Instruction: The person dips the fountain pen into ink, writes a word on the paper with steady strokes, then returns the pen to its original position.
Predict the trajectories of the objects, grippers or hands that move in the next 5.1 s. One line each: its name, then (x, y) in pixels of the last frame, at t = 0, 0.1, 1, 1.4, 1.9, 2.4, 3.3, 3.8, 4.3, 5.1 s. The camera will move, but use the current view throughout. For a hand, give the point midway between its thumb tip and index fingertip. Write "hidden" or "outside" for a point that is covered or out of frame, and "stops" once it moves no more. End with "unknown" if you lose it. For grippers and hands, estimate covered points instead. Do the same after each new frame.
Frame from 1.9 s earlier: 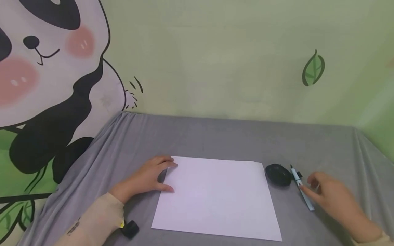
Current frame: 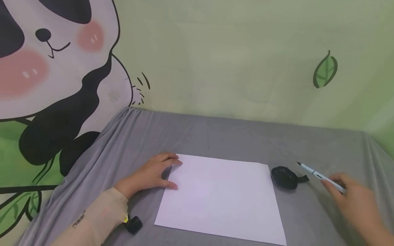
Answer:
light blue fountain pen: (322, 178) (324, 177) (332, 175) (335, 175) (333, 178) (328, 172) (318, 171) (310, 176) stops
right hand: (313, 177) (315, 175) (321, 172) (324, 172) (320, 169) (314, 166) (300, 165) (292, 171) stops

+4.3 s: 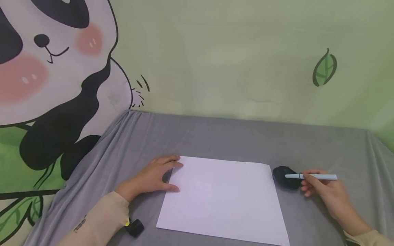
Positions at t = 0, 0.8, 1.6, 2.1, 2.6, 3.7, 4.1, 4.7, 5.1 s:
light blue fountain pen: (309, 176) (309, 176) (308, 177) (307, 178) (307, 177) (314, 165) (302, 159) (288, 154) (274, 155)
right hand: (292, 171) (292, 172) (291, 173) (290, 173) (290, 172) (294, 160) (281, 154) (264, 152) (251, 153)

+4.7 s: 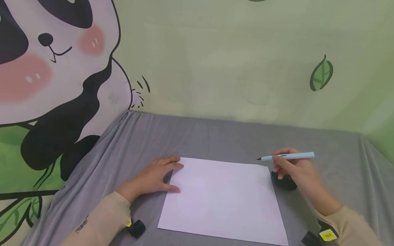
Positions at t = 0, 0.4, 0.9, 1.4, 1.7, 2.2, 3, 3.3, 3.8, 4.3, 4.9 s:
light blue fountain pen: (286, 156) (273, 157) (255, 163) (243, 168) (239, 171) stops
right hand: (264, 155) (251, 155) (236, 162) (224, 167) (222, 170) (221, 171) stops

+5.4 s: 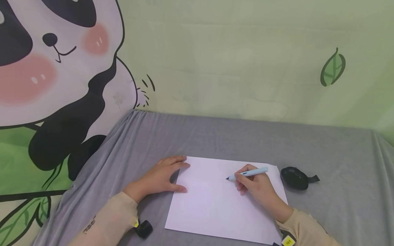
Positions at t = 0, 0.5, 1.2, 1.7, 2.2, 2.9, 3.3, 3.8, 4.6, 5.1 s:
light blue fountain pen: (247, 174) (244, 172) (245, 172) (247, 172) (250, 173) (255, 173) (257, 173) (259, 173) (262, 172) (264, 170)
right hand: (230, 172) (229, 172) (230, 172) (230, 172) (234, 172) (237, 172) (239, 172) (240, 172) (244, 171) (245, 167)

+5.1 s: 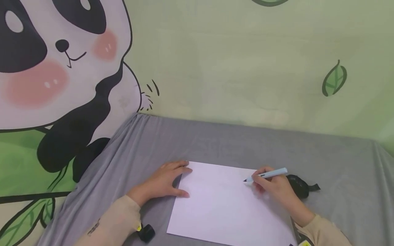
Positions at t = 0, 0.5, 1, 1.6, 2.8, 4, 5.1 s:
light blue fountain pen: (265, 176) (256, 174) (252, 176) (252, 177) (252, 178) (253, 180) (250, 184)
right hand: (246, 172) (238, 171) (233, 172) (233, 173) (234, 174) (234, 178) (233, 182)

